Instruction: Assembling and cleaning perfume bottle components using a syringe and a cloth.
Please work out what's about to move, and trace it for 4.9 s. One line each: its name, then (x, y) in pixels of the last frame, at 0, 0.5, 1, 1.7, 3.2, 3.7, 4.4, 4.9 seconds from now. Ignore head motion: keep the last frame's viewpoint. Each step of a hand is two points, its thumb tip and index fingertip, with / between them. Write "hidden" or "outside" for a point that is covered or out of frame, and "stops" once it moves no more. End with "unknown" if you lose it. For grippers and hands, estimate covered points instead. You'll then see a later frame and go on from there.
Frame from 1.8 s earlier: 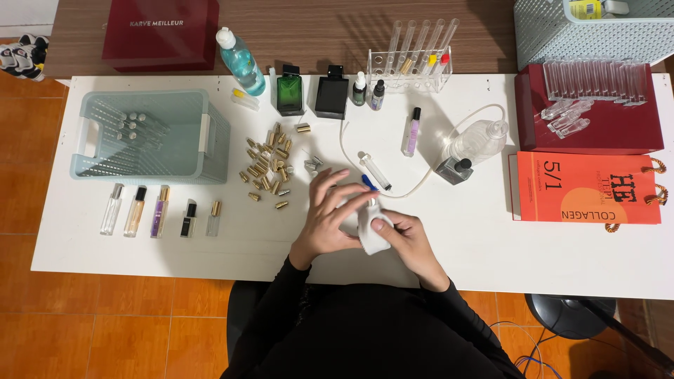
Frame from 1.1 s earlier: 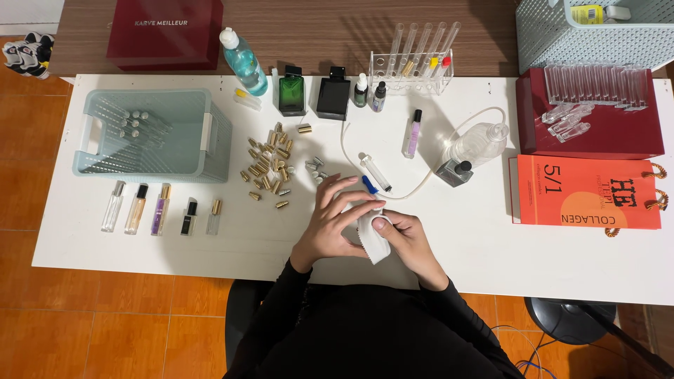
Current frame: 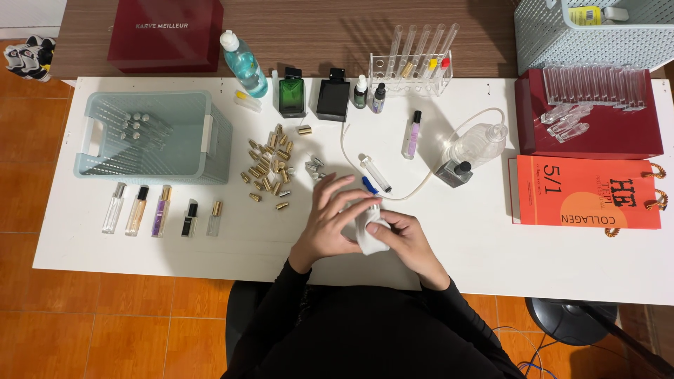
left hand: (378, 240)/(375, 199) (380, 240)/(377, 198) (381, 241)/(379, 201) (380, 240)/(376, 196) (388, 237)/(384, 190) (378, 228)/(377, 187) (382, 230)/(379, 190) (387, 231)/(381, 192)
right hand: (371, 227)/(365, 226) (375, 223)/(367, 226) (379, 222)/(369, 225) (380, 229)/(366, 226) (389, 222)/(373, 219) (383, 227)/(376, 231) stops

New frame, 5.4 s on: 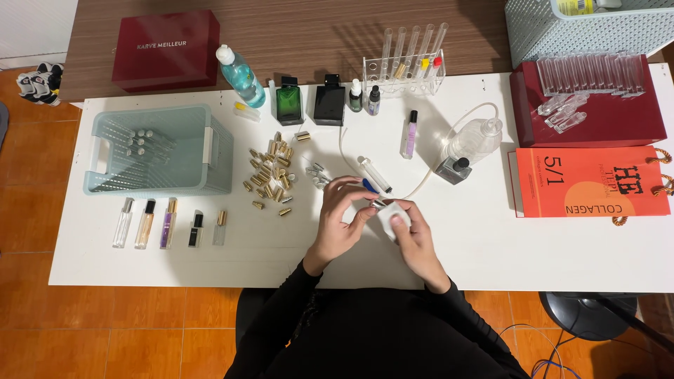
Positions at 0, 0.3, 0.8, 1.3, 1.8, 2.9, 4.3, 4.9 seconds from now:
white cleaning cloth: (392, 219) (386, 224) (394, 211) (418, 212) (417, 208) (528, 178) stops
clear perfume vial with silver top: (380, 206) (377, 213) (377, 221) (172, 129) (151, 138) hidden hidden hidden
clear tubing with blue fitting: (370, 186) (370, 186) (370, 186) (370, 186) (370, 186) (370, 186) (358, 194) (360, 203)
left hand: (376, 209)/(375, 194) (378, 216)/(370, 204) (373, 229)/(363, 214) (152, 133)/(140, 129) (146, 132)/(141, 132) (334, 152)/(332, 143) (339, 143)/(342, 138) (345, 152)/(345, 148)
right hand: (397, 213)/(389, 203) (397, 217)/(384, 213) (410, 199)/(390, 204) (430, 204)/(421, 209) (428, 205)/(423, 199) (532, 174)/(546, 159) (362, 176)/(366, 161) (381, 174)/(392, 165)

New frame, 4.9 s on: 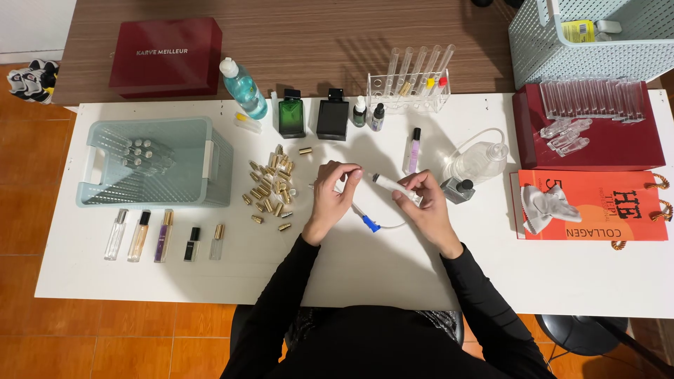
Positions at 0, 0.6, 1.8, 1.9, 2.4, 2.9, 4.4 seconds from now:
clear plastic syringe: (395, 187) (403, 193) (398, 202) (399, 202) (400, 203) (402, 199) (439, 198)
clear tubing with blue fitting: (371, 223) (370, 228) (368, 222) (369, 222) (368, 218) (365, 215) (370, 201)
left hand: (359, 173)/(359, 169) (371, 185)/(370, 180) (362, 187)/(371, 186) (363, 190)/(372, 189) (374, 194)/(375, 188) (364, 185)/(369, 177) (364, 186)/(378, 193)
right hand: (395, 196)/(406, 187) (395, 198)/(397, 183) (391, 209)/(389, 193) (393, 209)/(392, 194) (395, 209)/(397, 193) (395, 203)/(398, 189) (432, 200)/(438, 190)

